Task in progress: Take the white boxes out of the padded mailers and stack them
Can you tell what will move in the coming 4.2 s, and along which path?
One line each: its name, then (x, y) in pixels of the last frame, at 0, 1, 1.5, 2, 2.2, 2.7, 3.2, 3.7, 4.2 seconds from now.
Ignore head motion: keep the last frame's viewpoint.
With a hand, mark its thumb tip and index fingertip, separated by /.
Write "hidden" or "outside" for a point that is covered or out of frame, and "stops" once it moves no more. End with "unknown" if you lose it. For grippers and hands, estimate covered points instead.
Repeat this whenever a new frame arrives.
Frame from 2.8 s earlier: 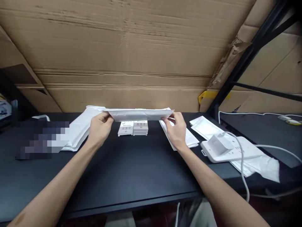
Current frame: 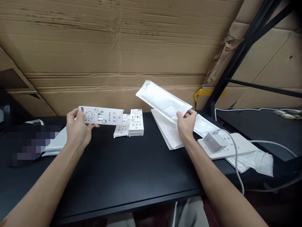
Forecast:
white padded mailer: (163, 102) (167, 122) (166, 123) stops
white printed box: (101, 116) (121, 120) (120, 120) (122, 122) (121, 122) (122, 121) (123, 121) (122, 122) (121, 122)
left hand: (86, 113)/(80, 109) (121, 109)/(117, 109) (127, 135)/(125, 127) (126, 133)/(125, 128) (126, 134)/(125, 128) (127, 134)/(126, 128) (127, 135)/(126, 128) (125, 134)/(125, 128) (124, 134)/(125, 128)
right hand: (178, 112)/(186, 109) (177, 133)/(187, 123) (168, 137)/(178, 129) (170, 138)/(178, 130) (169, 138)/(178, 130) (169, 138)/(178, 130) (169, 137)/(178, 130) (170, 135)/(178, 128) (170, 134)/(178, 126)

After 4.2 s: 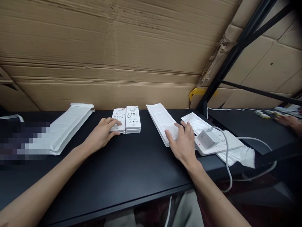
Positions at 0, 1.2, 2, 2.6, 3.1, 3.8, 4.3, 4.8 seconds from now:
white padded mailer: (66, 127) (59, 128) (70, 119) (104, 115) (116, 110) (129, 115) stops
left hand: (119, 131)/(120, 125) (99, 115)/(93, 111) (85, 110)/(63, 106) (106, 112)/(104, 108) (98, 114)/(95, 105) (107, 120)/(109, 121) stops
right hand: (167, 131)/(175, 124) (156, 119)/(156, 119) (156, 118)/(156, 116) (124, 150)/(124, 131) (148, 119)/(149, 112) (155, 114)/(159, 113) stops

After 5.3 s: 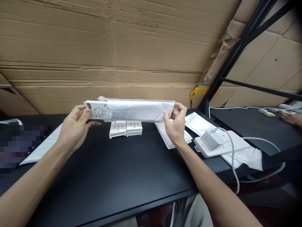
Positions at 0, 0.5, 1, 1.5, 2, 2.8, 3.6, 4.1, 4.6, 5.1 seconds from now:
white padded mailer: (138, 110) (156, 106) (165, 110) (176, 115) (168, 122) (163, 124) (168, 125) stops
white printed box: (104, 111) (90, 111) (97, 117) (110, 117) (119, 119) (116, 118) (121, 122) stops
white padded mailer: (50, 143) (50, 143) (50, 143) (50, 143) (50, 143) (50, 143) (50, 143) (73, 132) (99, 120) (123, 116)
left hand: (92, 110)/(92, 109) (80, 114)/(75, 109) (88, 114)/(87, 109) (102, 110)/(100, 108) (115, 112)/(112, 109) (119, 130)/(118, 124) (113, 125)/(111, 117) unknown
right hand: (165, 112)/(174, 105) (171, 115)/(180, 104) unknown

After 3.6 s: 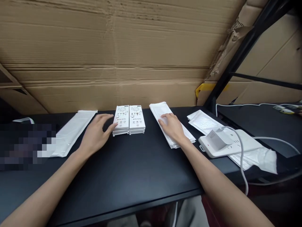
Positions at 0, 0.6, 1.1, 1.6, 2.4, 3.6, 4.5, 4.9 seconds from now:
white padded mailer: (70, 132) (83, 126) (98, 119) (123, 114) (121, 116) (122, 117) (166, 92) (173, 97)
white printed box: hidden hidden hidden hidden hidden hidden (94, 112) (126, 114)
right hand: (161, 119)/(162, 117) (162, 115)/(160, 113) (132, 146)/(127, 133) (154, 119)/(156, 111) (154, 118)/(158, 110) (160, 118)/(160, 116) (181, 109)/(193, 100) (181, 109)/(186, 102)

